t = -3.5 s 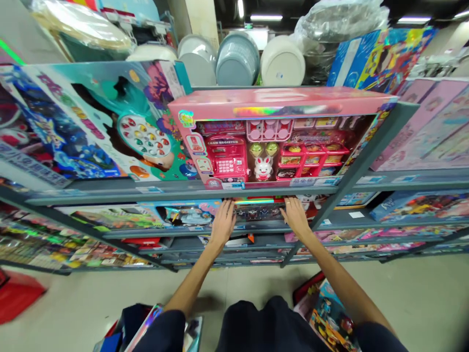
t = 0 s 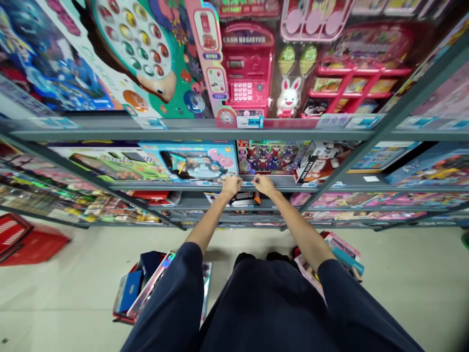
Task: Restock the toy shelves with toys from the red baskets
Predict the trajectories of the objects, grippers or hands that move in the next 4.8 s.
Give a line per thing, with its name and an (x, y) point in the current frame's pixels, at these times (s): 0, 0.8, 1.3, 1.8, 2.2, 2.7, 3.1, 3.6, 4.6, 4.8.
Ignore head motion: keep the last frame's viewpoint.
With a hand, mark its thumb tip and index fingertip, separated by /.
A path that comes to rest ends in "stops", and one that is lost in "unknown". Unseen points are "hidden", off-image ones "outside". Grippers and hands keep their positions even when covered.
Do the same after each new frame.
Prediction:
holographic action figure box with red label: (152, 283) (152, 283) (152, 283) (152, 283) (121, 286) (146, 288) (155, 267) (276, 210) (281, 165) (280, 165)
left hand: (241, 182)/(241, 184) (255, 146)/(251, 148) (254, 183)/(251, 179) (153, 332)/(154, 331) (138, 309)/(133, 307) (157, 302)/(158, 306) (169, 287)/(167, 271) (239, 216)/(242, 194) (254, 162)/(261, 144) (253, 166)/(258, 153)
right hand: (253, 182)/(253, 183) (301, 149)/(296, 148) (301, 153)/(299, 151) (218, 274)/(219, 275) (186, 286)/(190, 289) (187, 289)/(196, 281) (210, 267)/(207, 253) (309, 210)/(297, 187) (316, 163)/(313, 145) (310, 166)/(307, 153)

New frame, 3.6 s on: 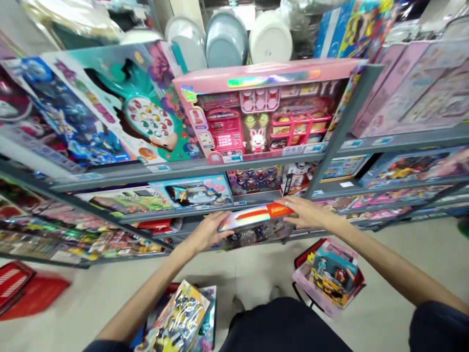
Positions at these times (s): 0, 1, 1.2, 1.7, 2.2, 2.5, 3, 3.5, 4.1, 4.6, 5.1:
holographic action figure box with red label: (256, 223) (260, 186) (260, 186) (260, 185) (256, 185) (258, 187) (259, 185) (263, 185) (260, 185) stops
left hand: (231, 231)/(232, 213) (239, 187)/(243, 173) (240, 190)/(242, 179) (242, 182)/(239, 171) (241, 195)/(241, 192) (234, 202)/(234, 201) (234, 201)/(235, 201) (249, 183)/(244, 171) (244, 176)/(243, 172) (245, 178)/(241, 171) unknown
right hand: (282, 219)/(271, 203) (286, 181)/(281, 169) (284, 184)/(280, 174) (276, 178)/(279, 167) (267, 191)/(266, 187) (247, 201)/(246, 200) (249, 198)/(248, 197) (276, 180)/(279, 168) (275, 173)/(278, 166) stops

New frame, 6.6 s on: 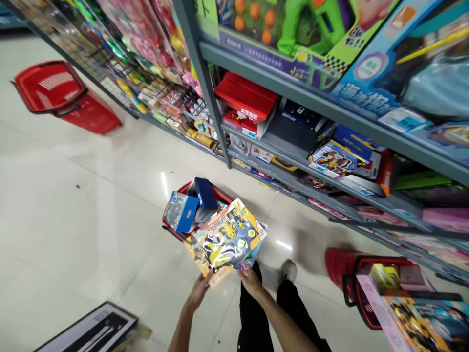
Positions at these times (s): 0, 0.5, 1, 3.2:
yellow robot and dinosaur toy box: (226, 242) (258, 278) hidden hidden
left hand: (213, 269)/(214, 269) (251, 293)/(254, 288) unknown

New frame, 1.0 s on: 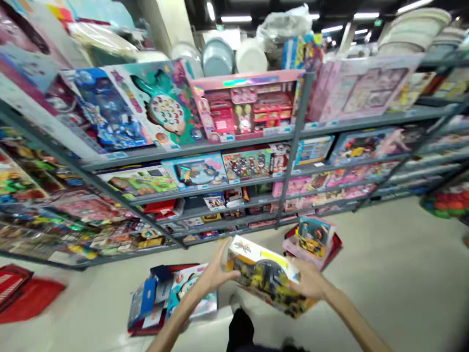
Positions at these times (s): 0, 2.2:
yellow robot and dinosaur toy box: (268, 278) outside
right hand: (289, 288)/(284, 262) outside

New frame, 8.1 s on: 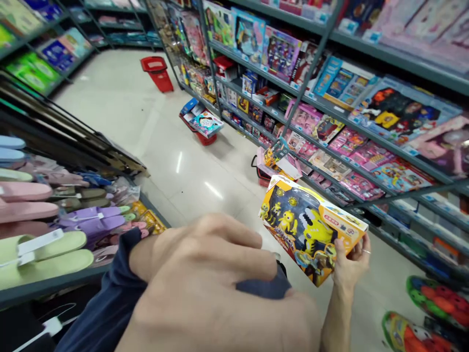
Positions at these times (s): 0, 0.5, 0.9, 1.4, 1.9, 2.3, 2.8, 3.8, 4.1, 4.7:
yellow robot and dinosaur toy box: (309, 229) (245, 175) (221, 128) (183, 96) (167, 78) (158, 63) (149, 52) (171, 55) (180, 76) (182, 77)
right hand: (335, 237)/(363, 230) (263, 168)/(286, 161) (247, 117)/(255, 120) (206, 74)/(214, 80) (184, 71)/(196, 84) (178, 57)/(186, 67) (155, 44)/(170, 59) (176, 55)/(191, 68) (186, 80)/(199, 92) (190, 87)/(203, 99)

